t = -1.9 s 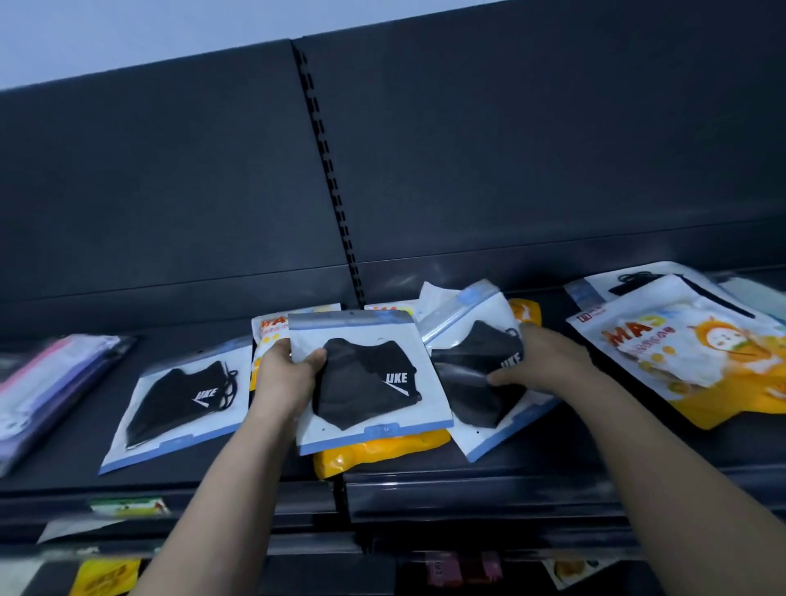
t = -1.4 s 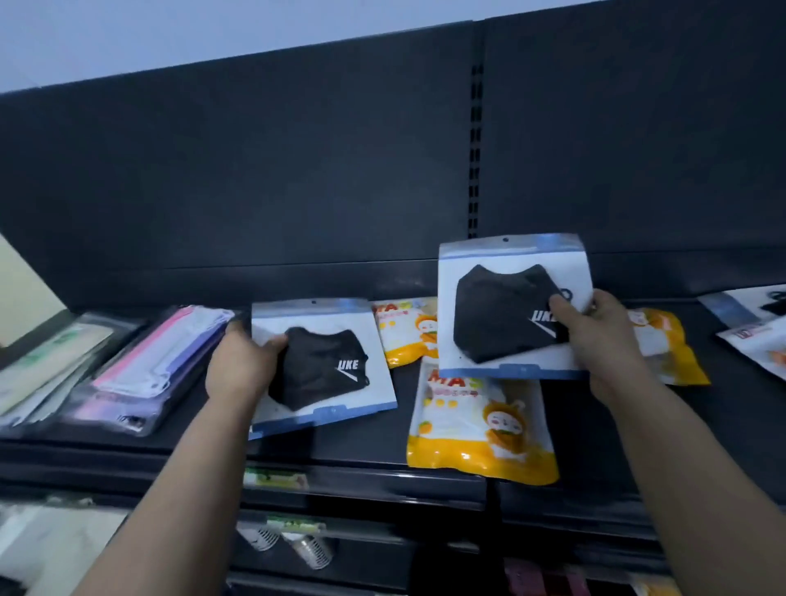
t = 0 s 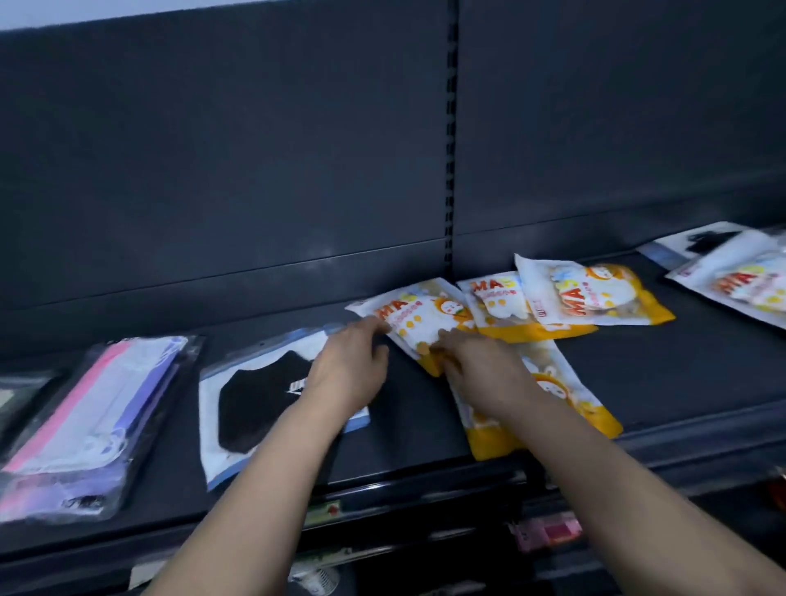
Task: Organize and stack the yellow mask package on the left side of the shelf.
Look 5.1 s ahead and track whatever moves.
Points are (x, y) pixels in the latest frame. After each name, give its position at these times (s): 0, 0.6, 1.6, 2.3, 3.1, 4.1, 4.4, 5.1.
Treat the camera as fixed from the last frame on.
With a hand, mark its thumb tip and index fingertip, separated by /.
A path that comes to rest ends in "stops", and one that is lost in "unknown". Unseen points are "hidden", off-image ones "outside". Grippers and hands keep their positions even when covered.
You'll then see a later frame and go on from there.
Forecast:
yellow mask package: (418, 320) (426, 315) (570, 336) (784, 330) (784, 330) (784, 330) (784, 330) (563, 350)
yellow mask package: (538, 399) (521, 398) (538, 418) stops
yellow mask package: (506, 307) (506, 307) (506, 307) (506, 307) (536, 301) (632, 324) (672, 337) (630, 347)
yellow mask package: (592, 292) (592, 292) (577, 294) (569, 269) (441, 331) (482, 337) (515, 328) (612, 354)
left hand: (378, 342)/(385, 322) (428, 311)/(382, 308) (509, 346)/(451, 315) (624, 253)/(615, 280) (432, 301)/(441, 308) (486, 293)/(486, 302) (525, 274)/(524, 287) (616, 324)/(579, 291)
right hand: (448, 356)/(430, 338) (548, 358)/(540, 351) (614, 331)/(586, 300) (676, 275)/(663, 258) (592, 330)/(566, 311) (641, 329)/(613, 309) (672, 335)/(646, 315) (680, 354)/(652, 307)

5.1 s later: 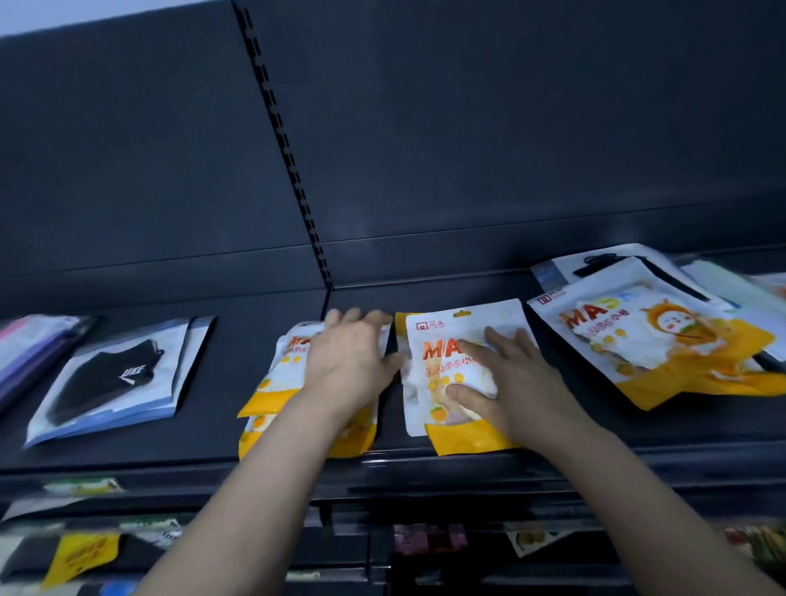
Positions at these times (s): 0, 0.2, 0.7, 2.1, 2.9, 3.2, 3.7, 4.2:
yellow mask package: (301, 371) (318, 369) (288, 339) (288, 339) (303, 329) (313, 375) (289, 329) (301, 328)
yellow mask package: (313, 430) (313, 430) (313, 430) (313, 430) (309, 400) (318, 448) (317, 392) (285, 388)
yellow mask package: (408, 375) (408, 375) (390, 353) (425, 349) (432, 312) (435, 300) stops
yellow mask package: (469, 375) (456, 373) (468, 355) (519, 319) (420, 340) (420, 351) (410, 354) (456, 396)
yellow mask package: (641, 332) (641, 332) (641, 332) (641, 332) (641, 332) (641, 332) (641, 332) (619, 329)
left hand: (404, 348)/(387, 311) (357, 427)/(352, 358) (379, 343)/(380, 314) (431, 364)/(423, 338) (332, 370)/(309, 329) (330, 461)/(328, 363) (352, 349)/(338, 298) (552, 331)/(551, 324)
right hand: (447, 387)/(457, 334) (430, 385)/(444, 332) (485, 346)/(479, 311) (511, 315)/(565, 266) (416, 339)/(436, 301) (403, 354)/(424, 311) (404, 347)/(419, 310) (662, 322)/(655, 296)

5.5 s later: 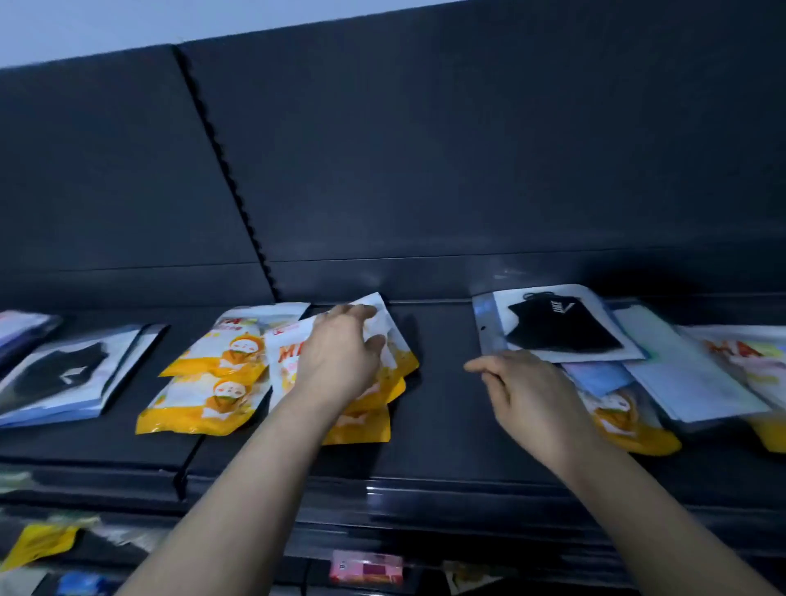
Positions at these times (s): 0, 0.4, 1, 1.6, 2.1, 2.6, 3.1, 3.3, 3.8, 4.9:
yellow mask package: (329, 362) (332, 388) stops
yellow mask package: (620, 418) (620, 418) (654, 425) (669, 415) (603, 407) (588, 389) (510, 384) (526, 418) (307, 338) hidden
yellow mask package: (752, 369) (752, 369) (780, 382) outside (633, 341) (647, 342) (623, 350) (595, 375) (453, 346) (314, 356)
left hand: (375, 333)/(370, 304) (574, 402)/(538, 402) (660, 400)/(626, 361) (604, 445)/(603, 399) (523, 361)/(491, 370) (510, 331)/(512, 325) (430, 342)/(426, 318) (470, 377)/(447, 360) (256, 327)/(263, 331) (316, 312)/(333, 295)
right hand: (488, 373)/(465, 363) (695, 411)/(684, 373) (773, 395)/outside outside (662, 335)/(662, 321) (660, 347)/(678, 340) (637, 348)/(642, 331) (621, 368)/(627, 350) (483, 350)/(476, 328) (372, 346)/(372, 332)

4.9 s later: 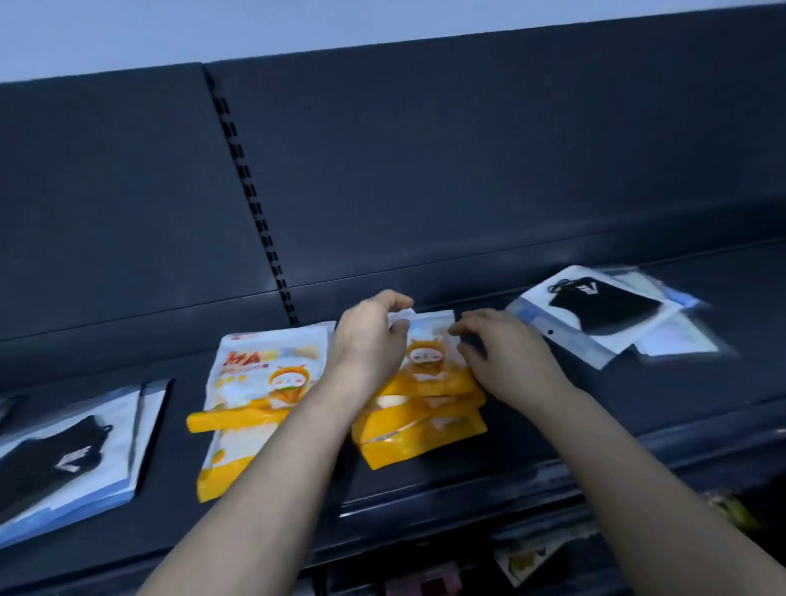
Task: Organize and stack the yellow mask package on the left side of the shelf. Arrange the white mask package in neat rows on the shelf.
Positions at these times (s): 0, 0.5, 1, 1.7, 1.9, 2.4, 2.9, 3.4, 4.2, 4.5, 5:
black mask package: (596, 310) (621, 296) (606, 316) (565, 335) (559, 331) (561, 334) (522, 288) (216, 469) (68, 469) stops
yellow mask package: (418, 359) (434, 349) stops
white mask package with green label: (673, 329) (673, 329) (660, 320) (688, 282) (652, 311) (618, 343) (591, 297) (369, 384) (278, 390) (398, 343) (523, 291)
pink and blue mask package: (682, 296) (682, 296) (682, 296) (682, 296) (682, 296) (682, 296) (682, 296) (682, 296) (682, 296) (682, 296) (632, 306)
left hand: (401, 318)/(410, 300) (623, 320)/(604, 293) (569, 323)/(560, 318) (539, 343)/(530, 312) (553, 332)/(488, 317) (560, 314)/(509, 321) (502, 290)/(486, 287) (135, 513)/(142, 508) (161, 393)/(185, 407) (359, 326)/(298, 321) (495, 299)/(496, 291)
right hand: (461, 341)/(451, 329) (678, 317)/(647, 299) (651, 313)/(634, 297) (711, 269)/(721, 239) (665, 293)/(653, 272) (625, 315)/(608, 291) (626, 287)/(611, 254) (398, 351)/(386, 307) (319, 372)/(321, 321) (436, 329)/(440, 285) (597, 329)/(593, 310)

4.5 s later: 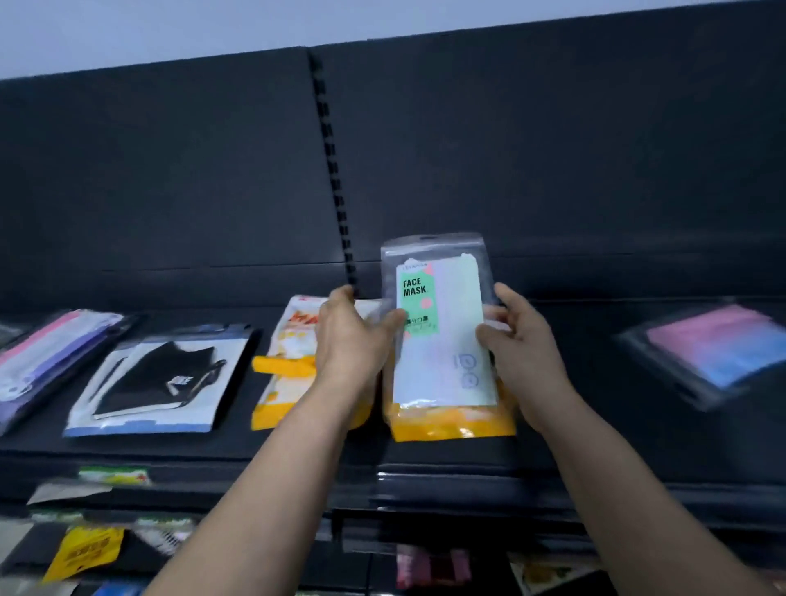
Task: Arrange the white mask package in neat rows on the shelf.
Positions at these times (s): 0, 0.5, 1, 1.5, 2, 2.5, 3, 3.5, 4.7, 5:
white mask package with green label: (442, 329) (588, 302) (590, 323) (420, 351) outside outside outside outside outside outside
pink and blue mask package: (715, 347) (710, 345) (682, 380) (502, 341) (134, 439) (49, 385) (44, 351) stops
left hand: (408, 307)/(356, 293) (555, 305)/(557, 297) (561, 322)/(560, 311) (384, 355)/(382, 344) outside outside outside outside outside outside
right hand: (483, 323)/(495, 281) (672, 359)/(674, 337) (708, 388)/(784, 344) (550, 341)/(555, 288) (148, 440)/(126, 392) (56, 383)/(48, 345) (35, 343)/(40, 309) outside outside outside

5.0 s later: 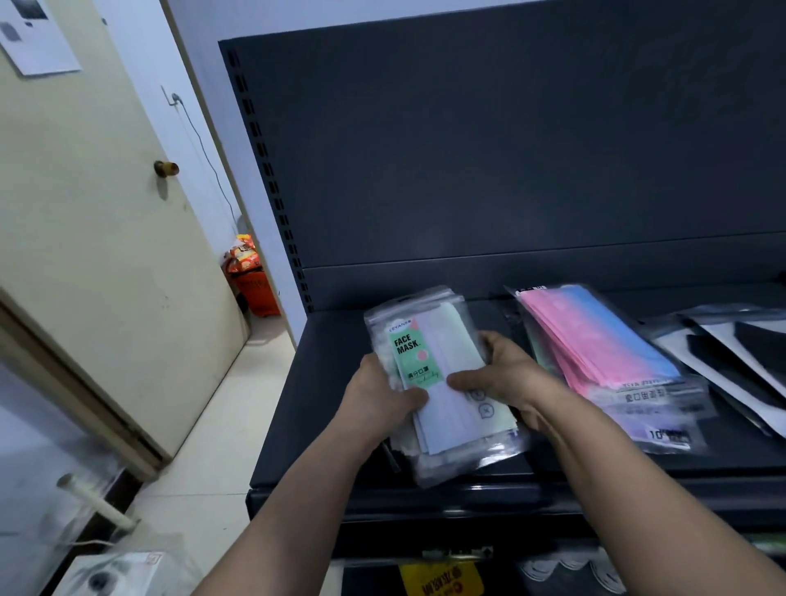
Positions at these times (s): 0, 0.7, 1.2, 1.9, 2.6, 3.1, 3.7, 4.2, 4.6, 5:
white mask package with green label: (445, 381) (436, 380) (424, 357) (412, 359) (411, 392) (400, 420) (402, 430) (399, 426) (393, 427) (391, 426)
stack of white mask packages: (445, 399) (415, 347) (425, 329) (411, 316) (409, 339) (394, 356) (413, 353) (417, 350) (416, 349) (392, 352)
left hand: (424, 394)/(397, 368) (404, 374)/(366, 270) (381, 353)/(341, 282) (363, 361)/(321, 303) (378, 399)/(323, 325) (358, 428)/(335, 340) (402, 347)/(402, 317) (413, 347)/(413, 332) (399, 338)/(395, 322) (367, 429)/(374, 365)
right hand: (444, 385)/(460, 345) (454, 366)/(417, 298) (478, 359)/(514, 296) (468, 372)/(509, 297) (466, 379)/(497, 316) (446, 399)/(462, 339) (438, 433)/(421, 370) (427, 449)/(407, 381) (420, 450)/(401, 382) (425, 460)/(421, 373)

